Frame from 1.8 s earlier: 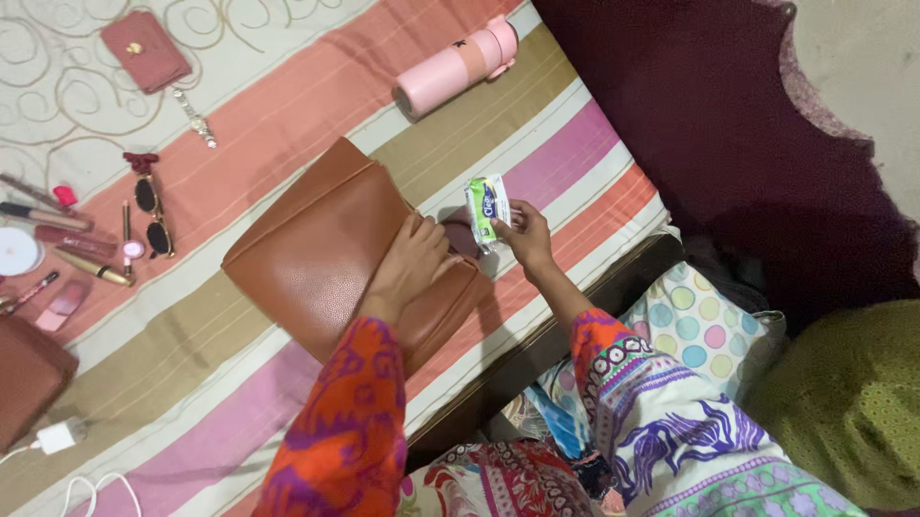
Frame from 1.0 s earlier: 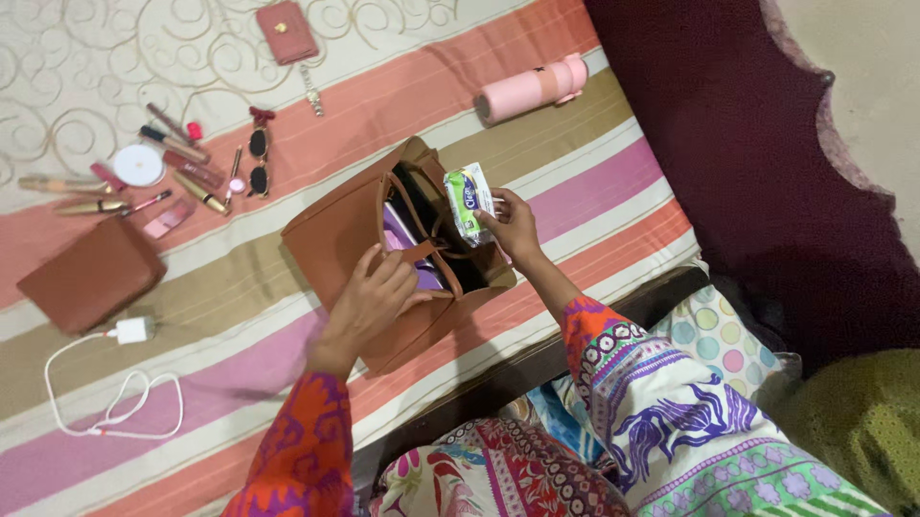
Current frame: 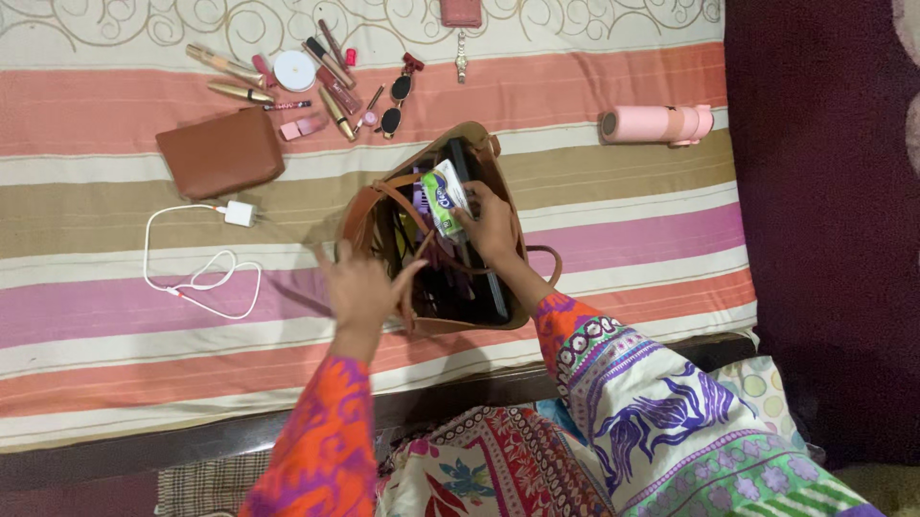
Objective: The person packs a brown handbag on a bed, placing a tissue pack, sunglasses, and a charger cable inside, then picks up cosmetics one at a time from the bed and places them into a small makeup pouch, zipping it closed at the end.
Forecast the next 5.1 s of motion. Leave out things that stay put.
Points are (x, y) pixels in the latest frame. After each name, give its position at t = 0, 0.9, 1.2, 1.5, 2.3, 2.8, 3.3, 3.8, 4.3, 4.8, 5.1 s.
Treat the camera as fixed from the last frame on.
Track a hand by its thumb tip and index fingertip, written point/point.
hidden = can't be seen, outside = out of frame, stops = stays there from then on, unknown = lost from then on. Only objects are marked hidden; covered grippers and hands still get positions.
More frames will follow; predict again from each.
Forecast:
brown leather handbag: (431, 237) (430, 231) (430, 230) (426, 232) (422, 232) (438, 236) (440, 248) (454, 249) (457, 248) (460, 242) (466, 250)
green and white tissue pack: (446, 198) (454, 223) (439, 233) (418, 238) (390, 241) (390, 241) hidden hidden hidden hidden hidden
left hand: (418, 265)/(363, 282) (393, 208)/(389, 192) (324, 200)/(317, 178) (299, 204)/(279, 188) (244, 227)/(281, 181) (383, 239)/(314, 223) (386, 263)/(376, 256) (394, 271)/(378, 260) (416, 264)/(373, 243) (380, 212)/(350, 190) (350, 134)/(330, 115)
right hand: (441, 198)/(452, 171) (454, 230)/(465, 208) (437, 238)/(452, 215) (409, 249)/(423, 218) (491, 235)/(495, 227) (471, 235)/(476, 231) (514, 231)/(513, 226) (535, 233)/(537, 227) (521, 232)/(534, 200) (504, 180)/(510, 151) (462, 105)/(466, 77)

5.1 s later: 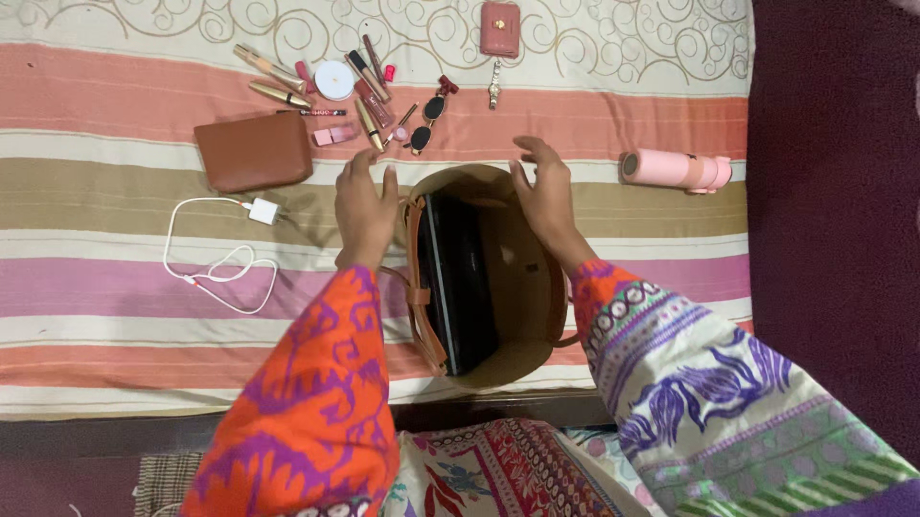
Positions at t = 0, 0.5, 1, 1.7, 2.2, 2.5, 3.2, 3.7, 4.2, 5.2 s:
gold-rimmed sunglasses: (427, 122) (427, 122) (430, 118) (438, 126) (442, 111) (451, 97) (480, 140) (492, 233) (488, 246) (487, 251)
black laptop: (459, 281) (459, 281) (459, 281) (459, 281) (459, 281) (459, 281) (459, 281) (460, 271) (461, 276) (497, 265)
left hand: (393, 162)/(376, 142) (426, 95)/(418, 91) (432, 107)/(416, 88) (440, 122)/(426, 118) (445, 107)/(436, 100) (457, 101)/(449, 85) (481, 157)/(468, 147) (482, 243)/(446, 222) (463, 232)/(428, 227) (475, 206)/(503, 227)
right hand: (505, 149)/(512, 124) (439, 68)/(446, 66) (420, 86)/(433, 91) (421, 107)/(430, 107) (425, 92)/(433, 92) (434, 79)/(442, 78) (472, 135)/(476, 131) (490, 238)/(493, 230) (484, 253)/(489, 243) (486, 258)/(493, 249)

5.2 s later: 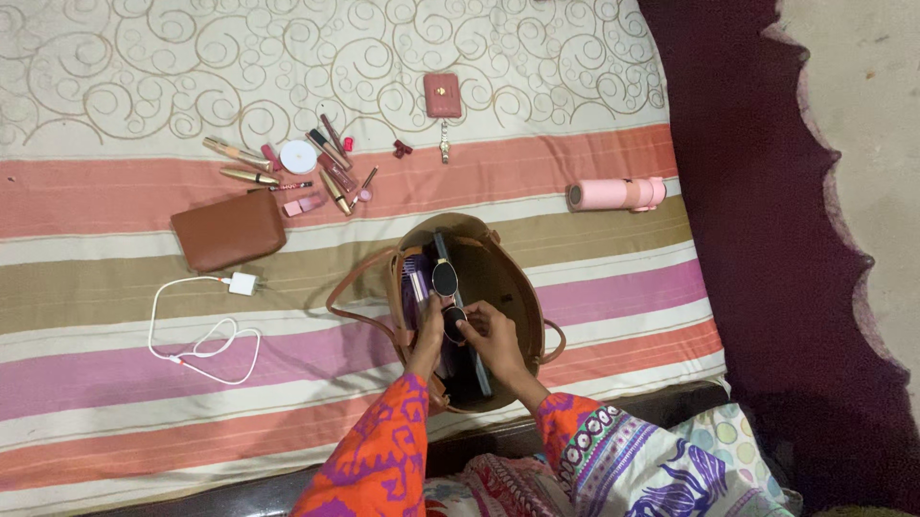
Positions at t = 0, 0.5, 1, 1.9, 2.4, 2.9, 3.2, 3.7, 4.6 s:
brown leather handbag: (469, 313) (469, 313) (469, 313) (469, 313) (469, 313) (469, 313) (469, 313) (468, 313) (457, 294)
gold-rimmed sunglasses: (450, 300) (466, 297) (464, 296) (439, 281) hidden hidden hidden hidden hidden
black laptop: (460, 312) (475, 300) (468, 292) stops
left hand: (430, 262)/(461, 276) (448, 254)/(487, 261) (451, 269)/(440, 267) (414, 290)/(448, 296) (404, 285)/(404, 299) (432, 274)/(442, 276) (440, 268)/(435, 255) (434, 269)/(427, 245) (288, 264)/(262, 238)
right hand: (444, 310)/(450, 300) (460, 304)/(467, 294) (459, 300)/(466, 290) (443, 282)/(449, 278) (438, 289)/(438, 278) (433, 285)/(431, 275) (436, 275)/(434, 267) (426, 266)/(427, 254) (334, 268)/(334, 240)

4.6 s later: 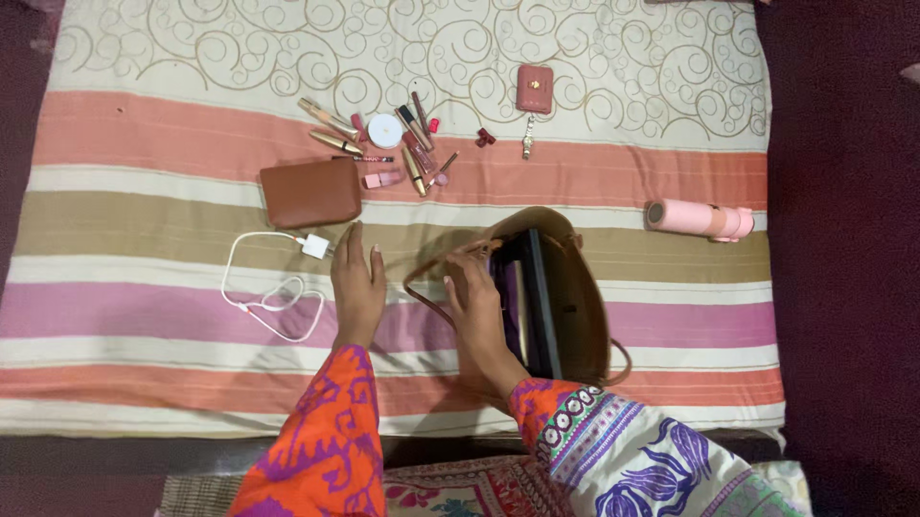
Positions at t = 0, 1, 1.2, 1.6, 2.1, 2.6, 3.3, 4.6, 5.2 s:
small brown makeup pouch: (310, 192) (298, 183) (297, 179) (303, 170) (299, 161) (311, 170) (311, 170) (308, 170) (315, 175)
small pink cosmetic bottle: (382, 178) (382, 178) (382, 178) (382, 178) (382, 178) (373, 179) (362, 155) (305, 160) (301, 167)
left hand: (378, 244)/(358, 214) (310, 220)/(304, 133) (312, 209)/(305, 133) (308, 158)/(299, 147) (279, 142)/(298, 153) (293, 154)/(295, 165) (297, 156)/(295, 163) (292, 164)/(299, 165) (294, 167)/(300, 169)
right hand: (438, 259)/(443, 231) (277, 164)/(287, 132) (290, 171)/(302, 134) (286, 138)/(297, 87) (275, 121)/(280, 97) (348, 156)/(337, 126) (316, 133)/(331, 141) (275, 138)/(284, 147) (288, 116)/(289, 107)

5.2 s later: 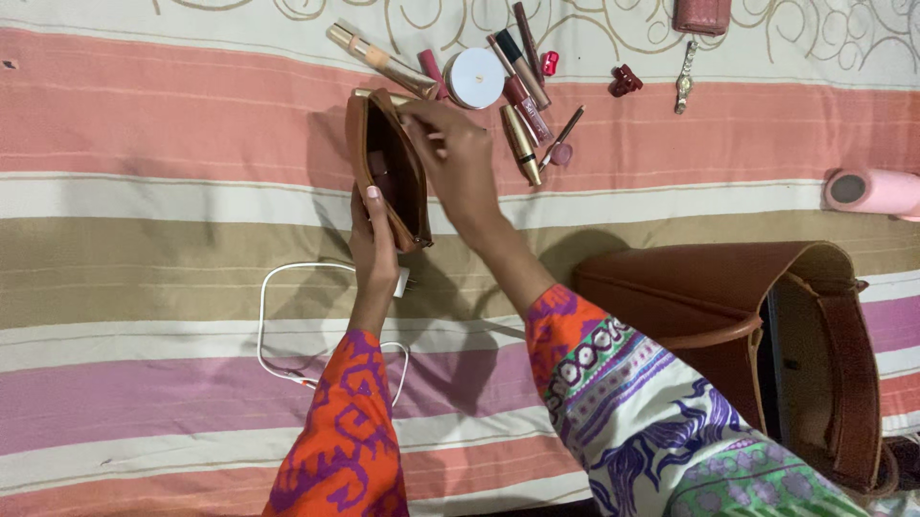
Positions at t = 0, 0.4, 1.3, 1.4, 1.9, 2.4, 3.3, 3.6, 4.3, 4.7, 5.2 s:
pink and black eyeliner pencil: (439, 124) (439, 124) (449, 141) (452, 137) (423, 166) (401, 178) (389, 178) hidden hidden hidden hidden
right hand: (383, 88)/(381, 67) (437, 84)/(434, 57) (447, 146)/(450, 130) (444, 144)/(450, 130) (407, 176)/(415, 162) (383, 181)/(394, 170) (382, 158)/(384, 141) (395, 90)/(394, 73) (499, 121)/(500, 99) (512, 137)/(529, 97) (494, 134)/(514, 114)

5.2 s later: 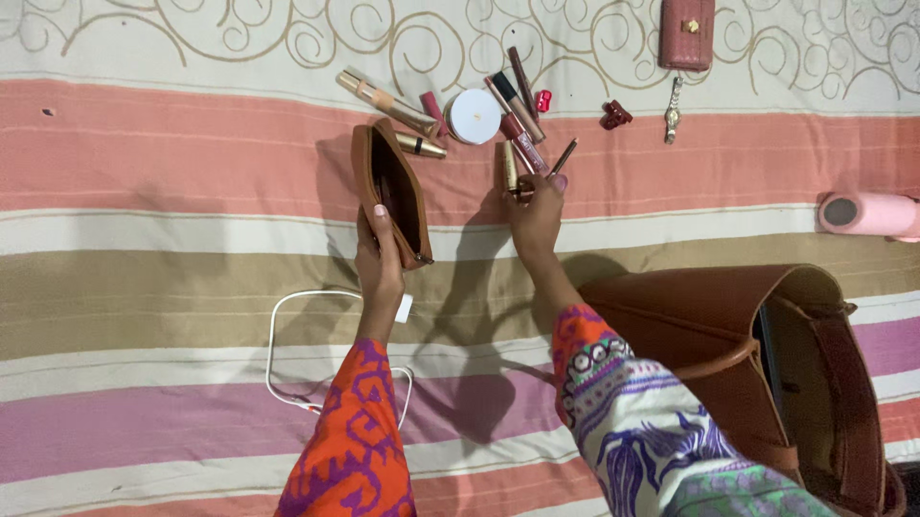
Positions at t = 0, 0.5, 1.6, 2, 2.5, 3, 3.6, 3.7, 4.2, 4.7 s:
small brown makeup pouch: (391, 194) (390, 192) (387, 193) (388, 192) (388, 192) (392, 192) (416, 182) stops
gold mascara tube: (509, 175) (465, 152) (386, 210) (390, 202) (413, 190) stops
dusty rose lip gloss tube: (523, 145) (523, 145) (523, 145) (523, 145) (523, 145) (519, 140) (520, 147) (519, 145) (506, 115) (447, 113)
left hand: (378, 206)/(375, 191) (377, 203)/(372, 190) (374, 200)/(370, 184) (374, 201)/(372, 184) (375, 204)/(376, 191) (380, 205)/(376, 190) (410, 201)/(394, 186) stops
right hand: (492, 172)/(510, 153) (452, 161)/(465, 137) (377, 195)/(387, 164) (389, 185)/(395, 162) (460, 139)/(465, 112) (509, 134)/(523, 96) (520, 147)/(529, 132) (518, 146)/(527, 137) (501, 122)/(515, 110) (453, 140)/(459, 129)

